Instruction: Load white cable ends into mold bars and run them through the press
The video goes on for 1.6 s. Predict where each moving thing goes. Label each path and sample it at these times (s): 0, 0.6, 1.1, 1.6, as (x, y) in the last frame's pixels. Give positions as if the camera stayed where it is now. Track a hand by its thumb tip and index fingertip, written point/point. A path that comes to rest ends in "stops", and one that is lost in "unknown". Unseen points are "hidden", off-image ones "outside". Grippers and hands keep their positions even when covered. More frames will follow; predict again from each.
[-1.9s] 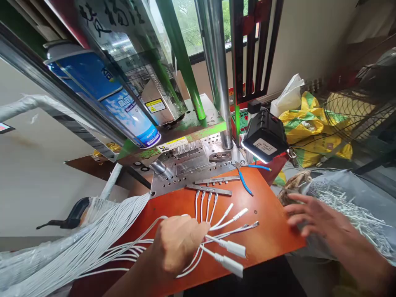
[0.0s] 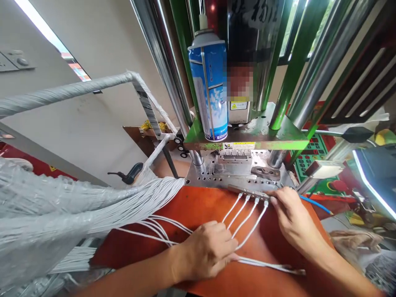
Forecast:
bunch of four unmolded white cables: (241, 221) (233, 162) (230, 172) (231, 178)
left hand: (239, 251)/(229, 249) (241, 168)/(238, 176) (232, 164)/(238, 158) (232, 165)/(235, 158)
right hand: (270, 199)/(266, 199) (242, 139)/(244, 134) (242, 146)/(240, 145) (238, 165)/(235, 158)

